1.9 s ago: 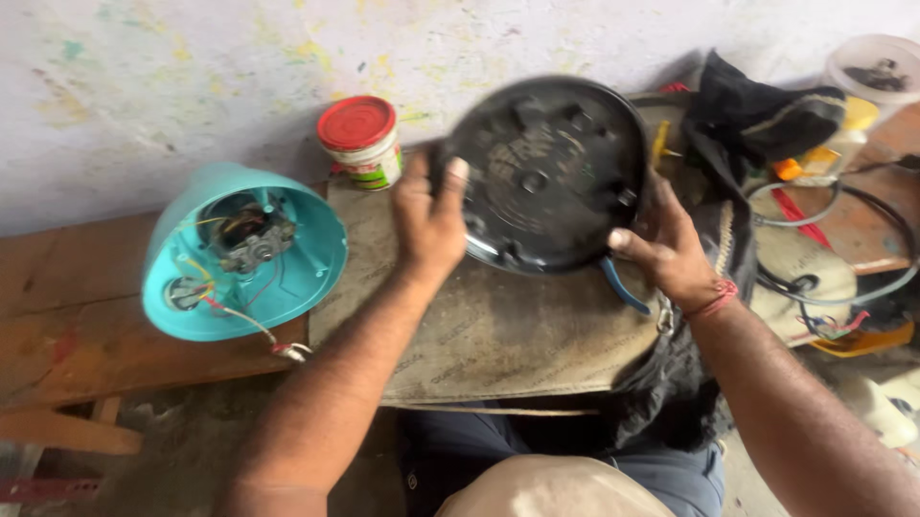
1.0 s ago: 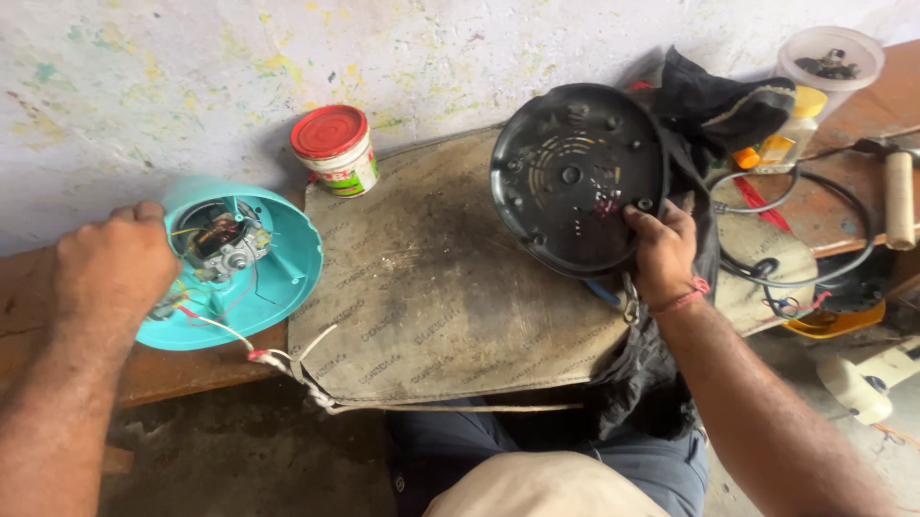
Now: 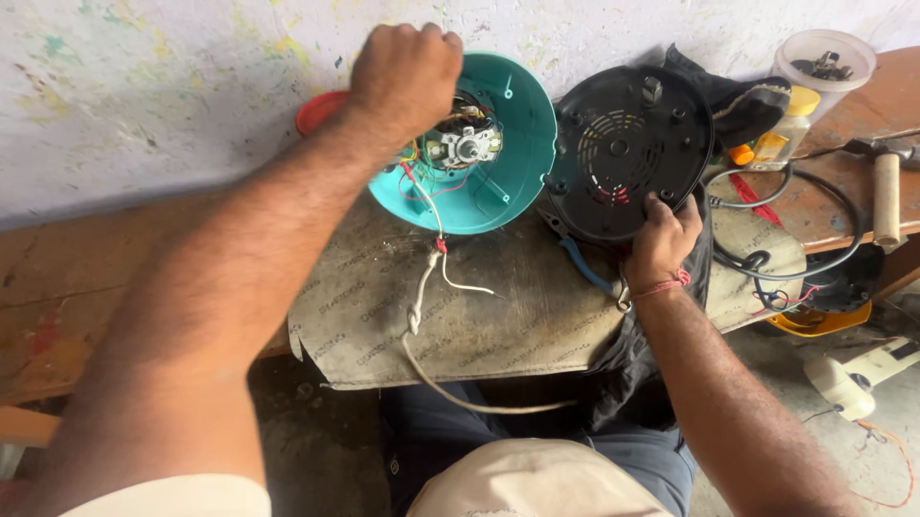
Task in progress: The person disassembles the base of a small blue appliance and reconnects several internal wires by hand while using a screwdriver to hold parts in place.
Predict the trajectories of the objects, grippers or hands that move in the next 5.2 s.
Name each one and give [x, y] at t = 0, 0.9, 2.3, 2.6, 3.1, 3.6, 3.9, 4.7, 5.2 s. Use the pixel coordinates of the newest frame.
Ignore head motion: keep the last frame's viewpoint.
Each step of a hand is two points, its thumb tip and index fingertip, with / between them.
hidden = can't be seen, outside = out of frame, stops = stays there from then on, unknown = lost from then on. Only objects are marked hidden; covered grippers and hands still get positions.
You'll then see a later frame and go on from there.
black round base cover: [625, 152] [606, 171] [508, 247] [536, 247] [538, 251] [529, 257] [536, 260] stops
white knotted power cord: [415, 316] [419, 354] [424, 318] [427, 321] [432, 337] [435, 377] [437, 381] [434, 326] [432, 323]
left hand: [446, 62]/[442, 57] [474, 284]/[489, 263] [423, 218]/[423, 205] [463, 206]/[466, 197] [469, 229]/[464, 228] [477, 241]/[468, 235] [474, 243]/[464, 234] stops
right hand: [652, 195]/[658, 175] [635, 186]/[642, 180] [572, 255]/[578, 217] [603, 216]/[588, 183] [582, 192]/[577, 180] [527, 207]/[522, 182] [485, 236]/[476, 222] [501, 204]/[501, 185] [501, 242]/[476, 229]

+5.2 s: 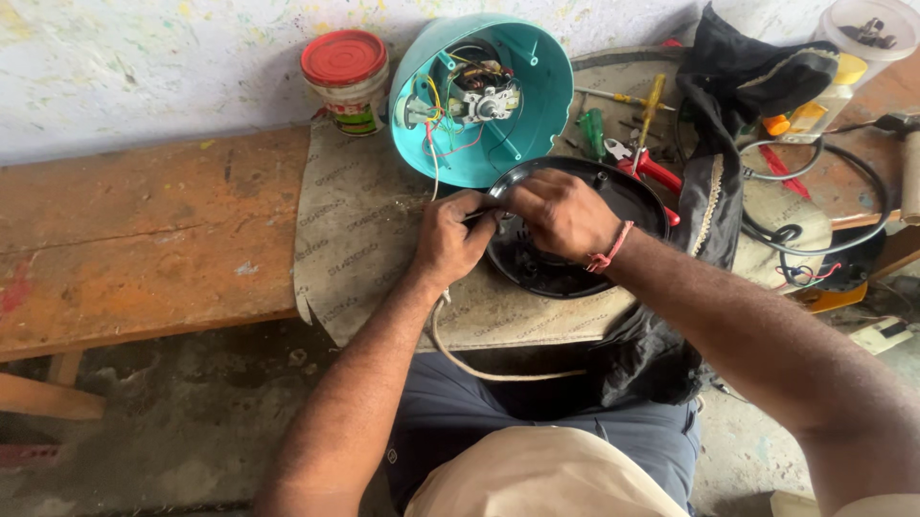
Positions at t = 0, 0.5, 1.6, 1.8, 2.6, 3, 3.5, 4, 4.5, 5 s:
white knotted power cord: [443, 297] [443, 297] [443, 295] [444, 297] [444, 299] [445, 297] [447, 300] [446, 343] stops
left hand: [497, 212]/[499, 203] [493, 208]/[494, 200] [490, 212]/[491, 204] [493, 213]/[492, 207] [494, 212]/[492, 204] [489, 215]/[492, 201] [488, 212]/[489, 205] [487, 213]/[479, 211] [491, 219]/[477, 221] [492, 218]/[479, 222]
right hand: [530, 214]/[507, 199] [525, 204]/[510, 170] [515, 224]/[497, 203] [509, 199]/[510, 187] [521, 188]/[521, 179] [507, 231]/[489, 212] [510, 188]/[517, 172] [510, 223]/[505, 180] [508, 219]/[507, 190] [508, 221]/[508, 189]

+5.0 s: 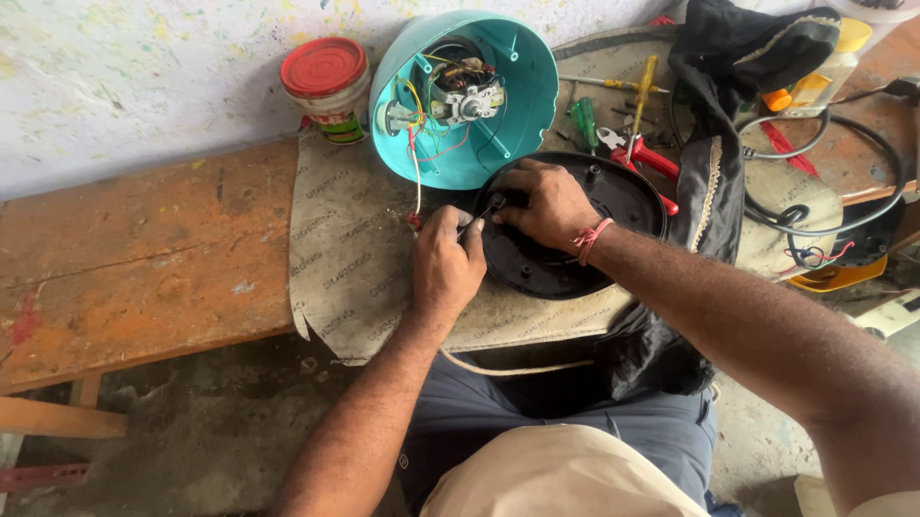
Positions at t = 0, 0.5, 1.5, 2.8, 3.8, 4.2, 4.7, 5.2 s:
white knotted power cord: [446, 353] [445, 353] [444, 353] [446, 355] [425, 275] stops
left hand: [480, 222]/[467, 226] [480, 221]/[470, 222] [481, 217]/[475, 216] [490, 212]/[484, 209] [493, 208]/[485, 211] stops

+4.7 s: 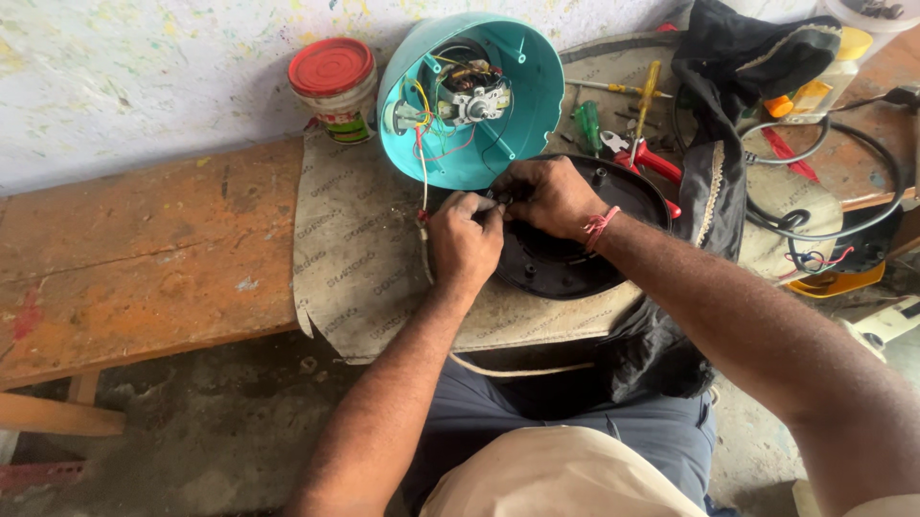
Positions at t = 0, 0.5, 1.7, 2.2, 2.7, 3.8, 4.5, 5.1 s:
white knotted power cord: [430, 273] [429, 272] [425, 278] [424, 275] [425, 275] [425, 273] [439, 344] [434, 297]
right hand: [506, 214]/[499, 186] [515, 208]/[498, 196] [513, 204]/[518, 180] [512, 205]/[497, 195] [509, 202]/[508, 191] [506, 220]/[501, 200] stops

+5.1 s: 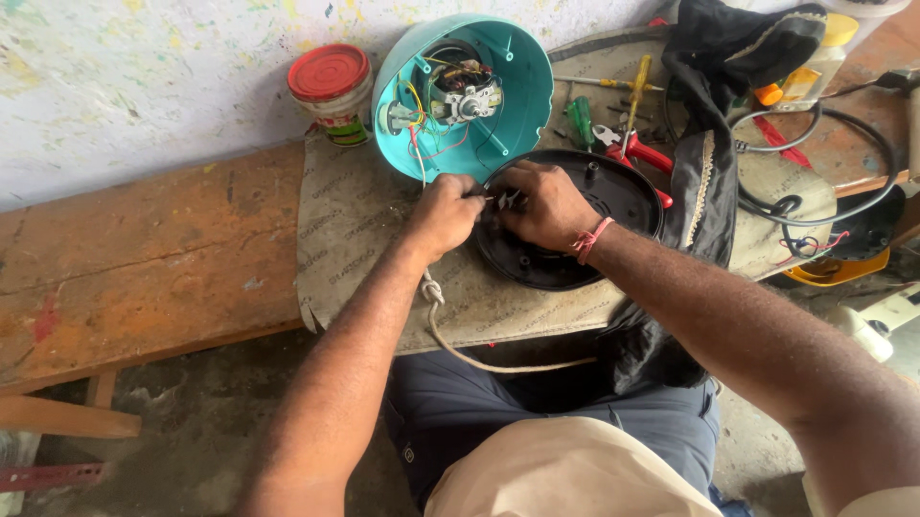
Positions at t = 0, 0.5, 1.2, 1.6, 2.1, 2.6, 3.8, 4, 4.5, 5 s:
left hand: [482, 199]/[479, 202] [473, 194]/[473, 208] [475, 182]/[480, 203] [477, 195]/[481, 207] [479, 203]/[479, 198] [479, 201]/[480, 197] [488, 195]/[485, 196] [483, 201]/[479, 197] [499, 204]/[489, 204] [496, 190]/[488, 196]
right hand: [501, 215]/[492, 189] [492, 213]/[492, 192] [484, 216]/[491, 201] [491, 221]/[493, 206] [494, 213]/[497, 191] [489, 188]/[482, 186] [546, 247]/[556, 218] stops

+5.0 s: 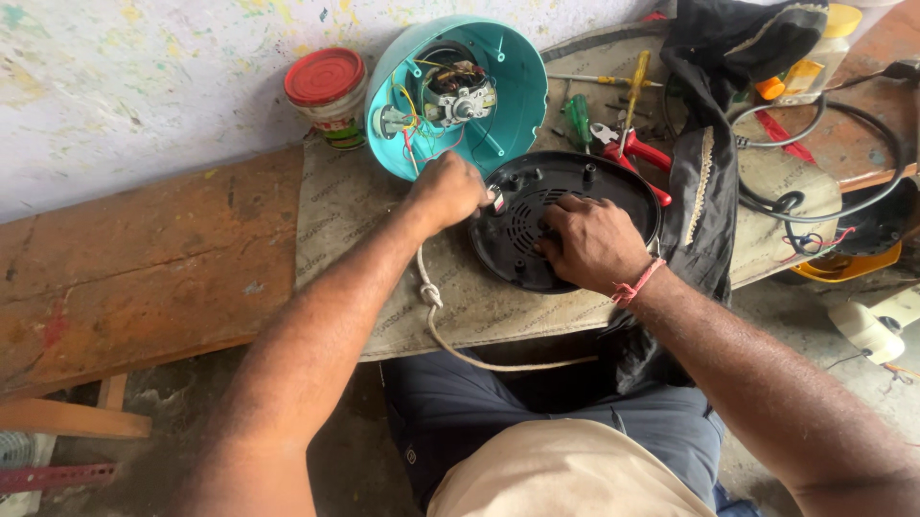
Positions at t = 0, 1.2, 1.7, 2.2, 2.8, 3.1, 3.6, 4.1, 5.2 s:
left hand: [489, 190]/[481, 197] [486, 199]/[481, 201] [486, 207]/[474, 208] [488, 192]/[474, 198] [476, 214]/[487, 196] [485, 211]/[473, 209] [475, 204]/[470, 196] [485, 204]/[474, 201] [456, 170]/[461, 157]
right hand: [542, 244]/[551, 222] [540, 246]/[548, 222] [541, 246]/[548, 220] [539, 247]/[547, 222] [539, 247]/[548, 224] [539, 247]/[550, 225] [510, 192]/[519, 180] [480, 120]/[477, 110] [510, 206]/[514, 178]

